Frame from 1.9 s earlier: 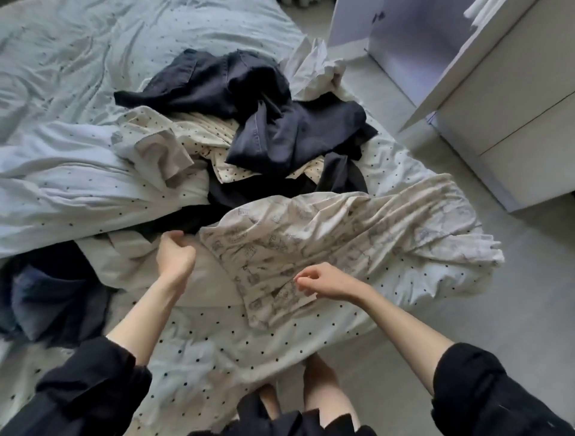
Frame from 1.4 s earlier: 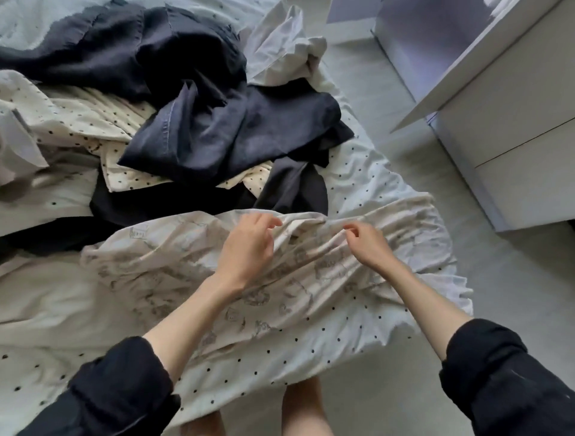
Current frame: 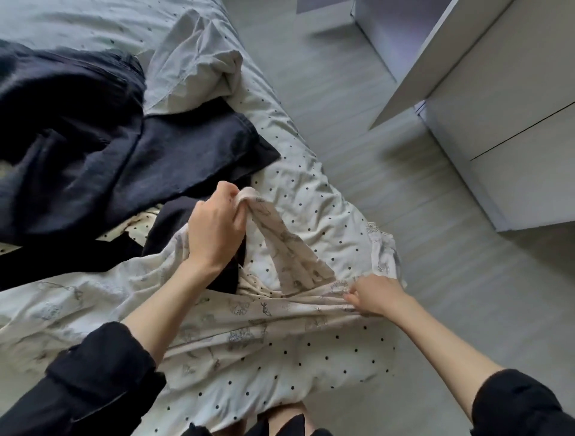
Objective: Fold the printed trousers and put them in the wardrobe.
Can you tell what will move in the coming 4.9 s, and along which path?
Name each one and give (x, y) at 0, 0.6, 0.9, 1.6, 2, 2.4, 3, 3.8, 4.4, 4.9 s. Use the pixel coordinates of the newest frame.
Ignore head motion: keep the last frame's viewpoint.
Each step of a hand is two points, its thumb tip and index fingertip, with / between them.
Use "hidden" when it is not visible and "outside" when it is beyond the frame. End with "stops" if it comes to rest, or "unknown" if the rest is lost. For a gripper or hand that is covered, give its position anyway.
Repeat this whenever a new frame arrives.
cream printed trousers: (238, 315) (221, 301) (225, 298) (206, 282) (219, 290) (184, 277) (176, 266) (242, 275) (227, 264) (192, 279)
left hand: (239, 196)/(233, 195) (224, 238)/(210, 234) (254, 237)/(244, 246) (215, 175)/(212, 179) (227, 216)/(225, 209) (229, 260)/(227, 237) (239, 225)/(232, 228) (239, 209)/(235, 207) (215, 177)/(206, 173) (129, 206)/(126, 207)
right hand: (346, 292)/(356, 296) (331, 204)/(328, 200) (364, 197)/(365, 183) (339, 159)/(339, 156) (356, 143)/(353, 141) (342, 126)/(339, 127) (332, 96)/(336, 89) (283, 167)/(275, 159) (285, 159)/(287, 144) (217, 218)/(217, 198)

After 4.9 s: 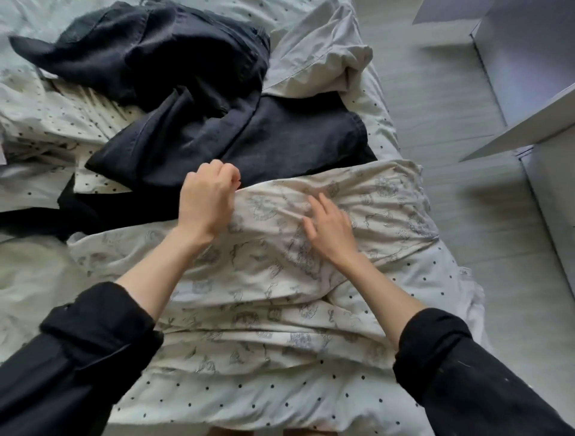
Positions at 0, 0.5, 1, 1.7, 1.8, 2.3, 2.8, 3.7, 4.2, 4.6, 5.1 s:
cream printed trousers: (274, 274) (263, 279) (250, 287) (257, 306) (254, 307) (275, 305) (320, 334) (327, 333) (316, 301) (299, 293) (314, 290)
left hand: (232, 181)/(229, 182) (205, 384)/(206, 359) (187, 399)/(186, 402) (210, 430)/(215, 409) outside/(229, 425) (396, 361)/(431, 335) (445, 375)/(440, 368) (477, 341)/(457, 330) (405, 254)/(402, 242) (433, 377)/(432, 358) (450, 376)/(465, 379)
right hand: (306, 217)/(309, 195) (279, 373)/(283, 355) (286, 374)/(279, 369) (302, 417)/(305, 407) (344, 406)/(343, 393) (482, 350)/(471, 336) (551, 385)/(555, 387) (497, 333)/(504, 343) (486, 233)/(498, 232) (472, 308)/(464, 321) (533, 320)/(547, 329)

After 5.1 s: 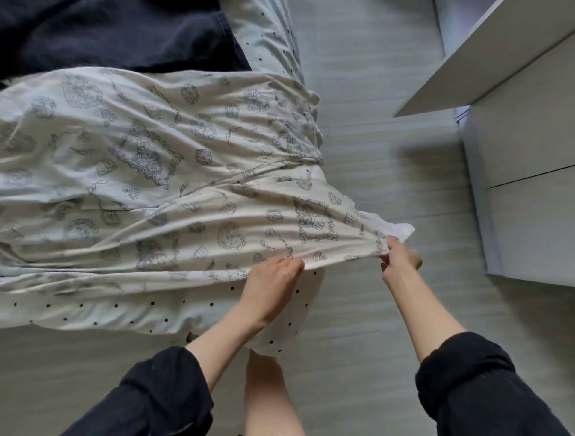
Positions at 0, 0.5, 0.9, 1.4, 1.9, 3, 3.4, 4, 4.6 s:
cream printed trousers: (148, 189) (115, 195) (115, 191) (78, 192) (79, 162) (102, 145) (105, 138) (103, 146) (94, 131)
left hand: (286, 282)/(292, 280) (165, 311)/(180, 273) (62, 301)/(69, 280) outside outside (176, 111)/(171, 80) (178, 111)/(174, 80) (163, 112)/(162, 97) (55, 176)/(50, 121)
right hand: (384, 240)/(390, 246) (273, 255)/(278, 242) (228, 290)/(219, 280) (230, 266)/(227, 253) (252, 154)/(255, 146) (269, 162)/(276, 130) (329, 94)/(331, 89) (261, 91)/(279, 86) (99, 140)/(120, 116)

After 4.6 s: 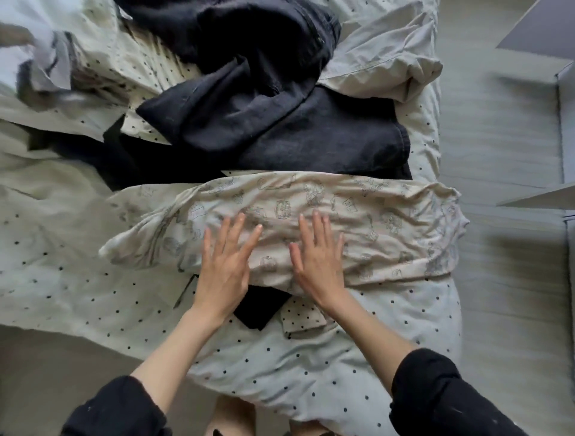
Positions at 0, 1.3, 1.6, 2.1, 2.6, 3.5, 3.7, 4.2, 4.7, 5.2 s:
cream printed trousers: (283, 229) (231, 233) (218, 238) (190, 248) (263, 228) (286, 242) (298, 245) (357, 217) (365, 235) (371, 235)
left hand: (240, 260)/(257, 221) (124, 207)/(133, 207) (103, 243)/(110, 223) (28, 240)/(29, 223) (229, 225)/(228, 204) (173, 242)/(175, 217) (190, 246)/(198, 214) (341, 246)/(347, 225) (297, 237)/(282, 212) (312, 233)/(305, 204)
right hand: (290, 243)/(299, 214) (154, 242)/(162, 207) (140, 262)/(146, 225) (78, 261)/(81, 221) (272, 226)/(261, 225) (221, 242)/(226, 216) (237, 221)/(227, 215) (369, 222)/(348, 224) (301, 245)/(313, 210) (320, 243)/(319, 215)

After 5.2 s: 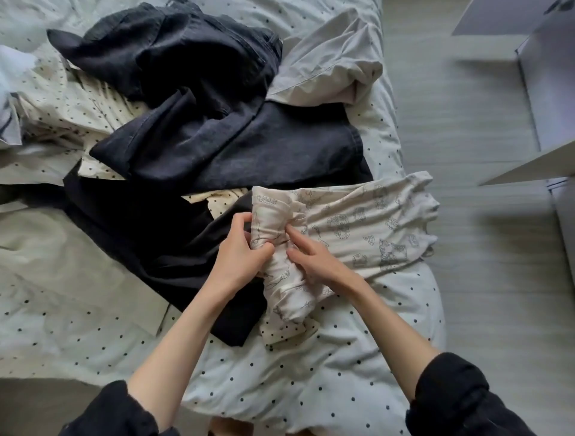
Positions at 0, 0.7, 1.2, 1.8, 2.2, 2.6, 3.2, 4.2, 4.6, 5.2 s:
cream printed trousers: (332, 236) (370, 229) (368, 229) (325, 236) (343, 239) (349, 244) (337, 244) (333, 259) (334, 257) outside
left hand: (272, 242)/(263, 215) (323, 224)/(322, 218) (342, 234)/(335, 222) (288, 233)/(290, 214) (359, 232)/(358, 211) (332, 271)/(339, 221) (318, 272)/(325, 227) (326, 293)/(330, 237) (313, 257)/(326, 242) outside
right hand: (286, 250)/(285, 223) (394, 213)/(393, 199) (379, 243)/(373, 204) (321, 254)/(314, 223) (372, 231)/(349, 234) (348, 258)/(362, 216) (345, 277)/(348, 230) (340, 295)/(336, 240) (352, 268)/(341, 248) unknown

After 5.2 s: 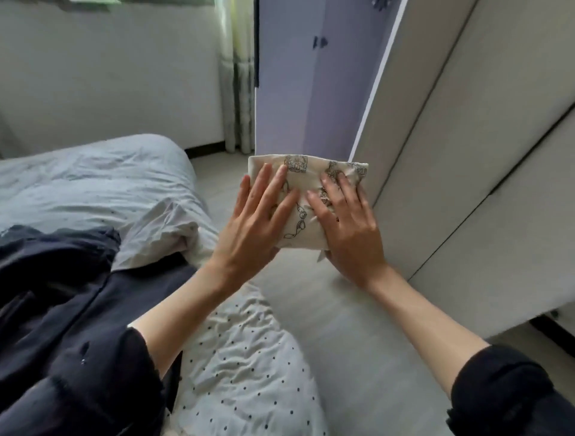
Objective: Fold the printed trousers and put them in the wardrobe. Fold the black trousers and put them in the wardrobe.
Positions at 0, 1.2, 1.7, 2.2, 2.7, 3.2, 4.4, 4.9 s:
cream printed trousers: (304, 200) (328, 21) outside outside outside outside outside hidden
left hand: (282, 220)/(289, 183) (322, 44)/(327, 0) outside outside outside outside outside (347, 69)/(348, 72)
right hand: (323, 208)/(315, 185) (346, 29)/outside outside outside outside outside outside (337, 87)/(344, 95)

